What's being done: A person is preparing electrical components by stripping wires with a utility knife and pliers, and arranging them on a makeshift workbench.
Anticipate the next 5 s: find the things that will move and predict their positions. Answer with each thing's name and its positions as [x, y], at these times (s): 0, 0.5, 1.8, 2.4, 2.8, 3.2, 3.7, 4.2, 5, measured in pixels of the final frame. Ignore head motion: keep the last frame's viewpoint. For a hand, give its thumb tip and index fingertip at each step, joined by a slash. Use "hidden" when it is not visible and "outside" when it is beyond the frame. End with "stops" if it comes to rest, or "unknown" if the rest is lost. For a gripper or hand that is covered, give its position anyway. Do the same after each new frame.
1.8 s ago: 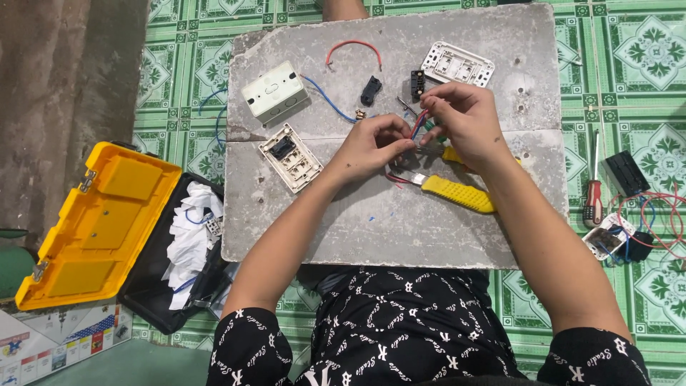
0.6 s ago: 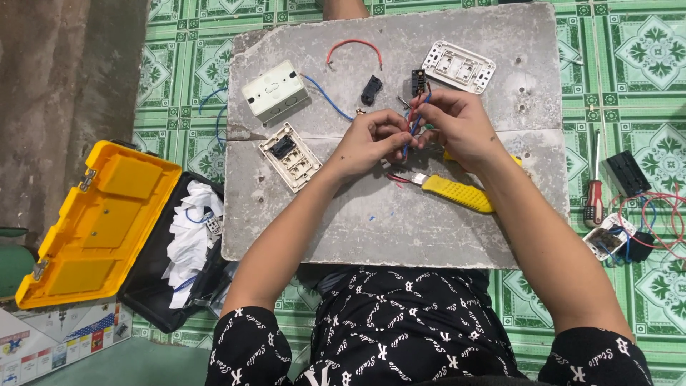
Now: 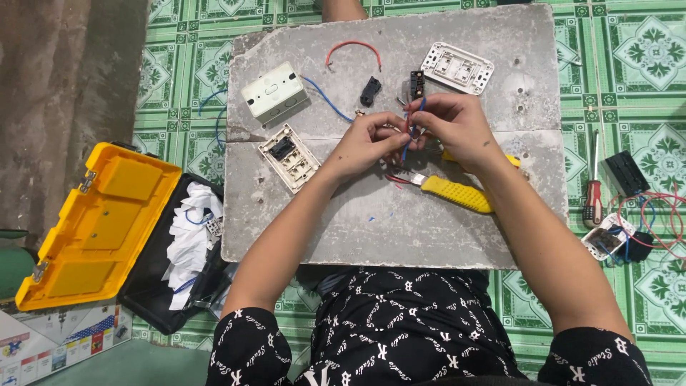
yellow utility knife: [451, 191] [451, 191] [451, 191] [451, 191] [443, 197] [439, 191] [429, 167] [426, 162] [433, 136]
short red wire: [408, 125] [406, 134] [403, 125] [394, 116] [383, 117] [374, 113] [369, 113] [373, 115] [380, 124]
short blue wire: [413, 129] [410, 131] [404, 134] [396, 138] stops
left hand: [406, 138]/[408, 131] [406, 141]/[407, 133] [396, 124]/[400, 111] [393, 119]/[393, 119] [384, 114]/[385, 117] [376, 106]/[379, 108] [369, 100]/[373, 101] [374, 103]/[377, 104] [385, 115]/[388, 115]
right hand: [412, 117]/[408, 109] [411, 125]/[407, 120] [416, 130]/[413, 111] [407, 178]/[412, 163] [418, 204]/[429, 181] [423, 202]/[427, 183] [413, 175]/[411, 169] [407, 172]/[409, 164] [416, 140]/[419, 126]

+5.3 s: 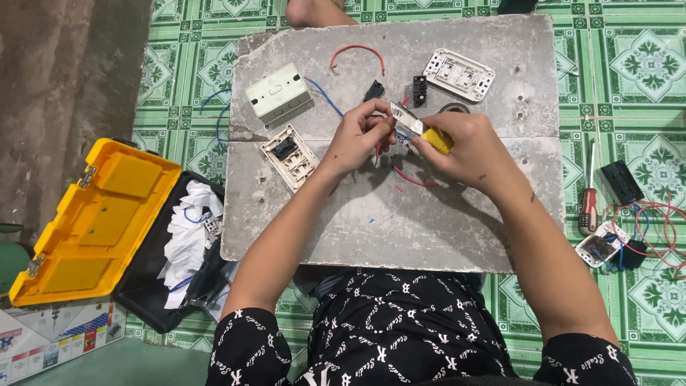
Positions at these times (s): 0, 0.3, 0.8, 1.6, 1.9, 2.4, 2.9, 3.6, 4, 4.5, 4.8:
left hand: [391, 122]/[394, 120] [390, 124]/[396, 120] [392, 124]/[397, 121] [394, 130]/[401, 122] [392, 131]/[400, 124] [392, 133]/[394, 143] [406, 140]/[393, 147] [407, 140]/[388, 149] [407, 138]/[384, 150] [409, 138]/[377, 149] [409, 137]/[380, 146]
right hand: [419, 141]/[424, 126] [418, 139]/[425, 124] [419, 140]/[424, 124] [417, 142]/[423, 125] [413, 143]/[419, 127] [411, 145]/[418, 129] stops

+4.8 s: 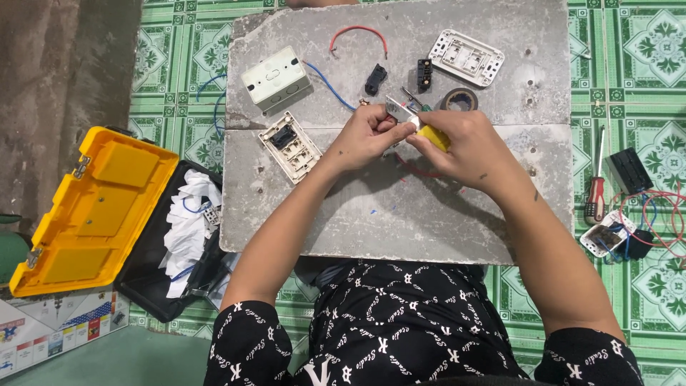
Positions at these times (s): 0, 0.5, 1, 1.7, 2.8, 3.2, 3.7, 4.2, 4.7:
left hand: [412, 123]/[382, 133] [409, 129]/[392, 137] [409, 127]/[384, 137] [408, 128]/[380, 138] [409, 129]/[374, 140] stops

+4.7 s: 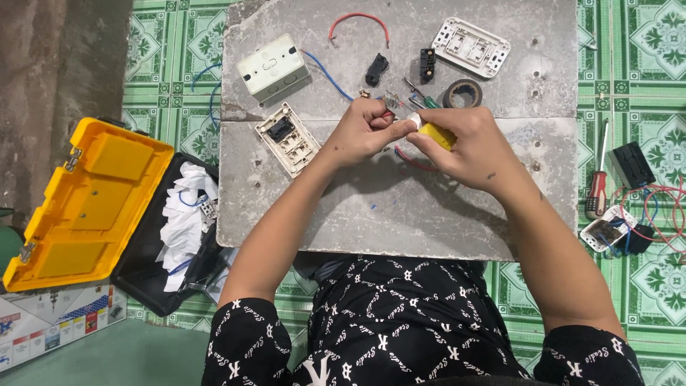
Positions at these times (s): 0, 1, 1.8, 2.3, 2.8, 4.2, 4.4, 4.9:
short red wire: [384, 116] [355, 84] [386, 107] [388, 117] [385, 120] stops
left hand: [412, 125]/[369, 135] [353, 69]/[359, 96] [386, 103]/[399, 118] [399, 117]/[397, 131] [410, 118]/[401, 137] [408, 125]/[399, 142] stops

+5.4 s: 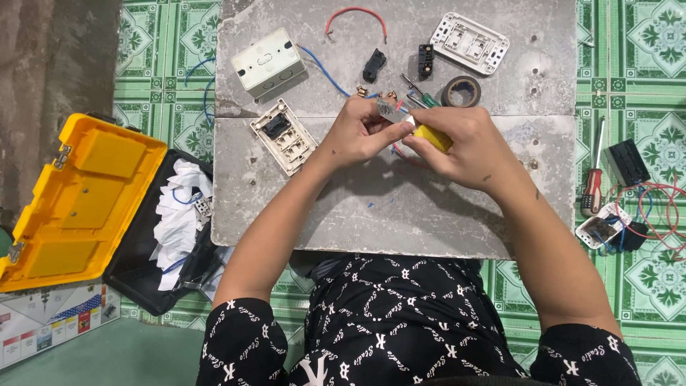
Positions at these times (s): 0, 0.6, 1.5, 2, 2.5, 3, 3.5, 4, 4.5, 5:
yellow utility knife: [431, 136] [430, 138] [431, 134] [428, 129] [427, 128] [428, 125] [437, 114] [431, 119] [427, 124] [430, 126]
short red wire: [383, 122] [382, 124] [381, 124] [374, 95] [373, 90] [363, 84] [377, 87] [384, 100] [386, 111] [384, 116]
left hand: [410, 124]/[387, 141] [412, 127]/[388, 145] [411, 123]/[395, 144] [395, 99]/[391, 109] [401, 101]/[388, 100] [378, 80]/[380, 88] [379, 80]/[398, 84] [388, 97]/[393, 110] [394, 107]/[386, 128] [406, 117]/[391, 133]
right hand: [410, 136]/[408, 118] [411, 141]/[409, 121] [409, 135]/[408, 118] [406, 129]/[415, 109] [408, 127]/[416, 106] [409, 125]/[418, 104] [422, 112]/[430, 93] [414, 118]/[423, 98] [412, 124]/[416, 104] [412, 123]/[414, 107]

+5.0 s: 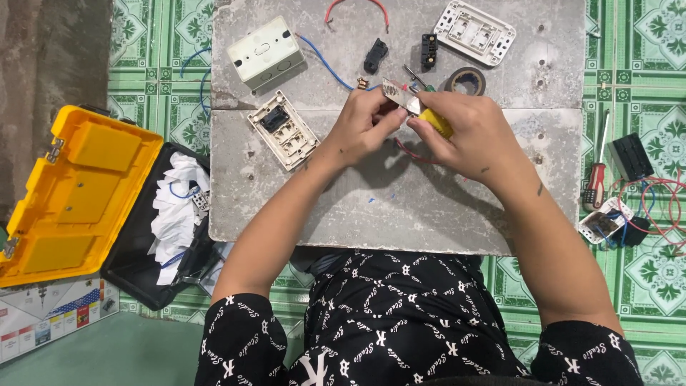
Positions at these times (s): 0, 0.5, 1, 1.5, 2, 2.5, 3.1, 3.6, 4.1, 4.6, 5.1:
yellow utility knife: [433, 120] [433, 123] [436, 124] [437, 125] [437, 126] [437, 125] [435, 122] [435, 120] [435, 118] [439, 115] [453, 110]
short red wire: [386, 109] [386, 110] [386, 110] [386, 111] [386, 111] [386, 111] [386, 110] [388, 107] [387, 107] [387, 104] [400, 111]
left hand: [409, 110]/[393, 127] [409, 107]/[398, 126] [411, 108]/[397, 127] [411, 112]/[401, 126] [412, 111]/[395, 128] [412, 109]/[393, 129] [411, 108]/[403, 126] [415, 106]/[405, 125] [419, 103]/[402, 126] [415, 99]/[404, 119] [423, 118]/[411, 129]

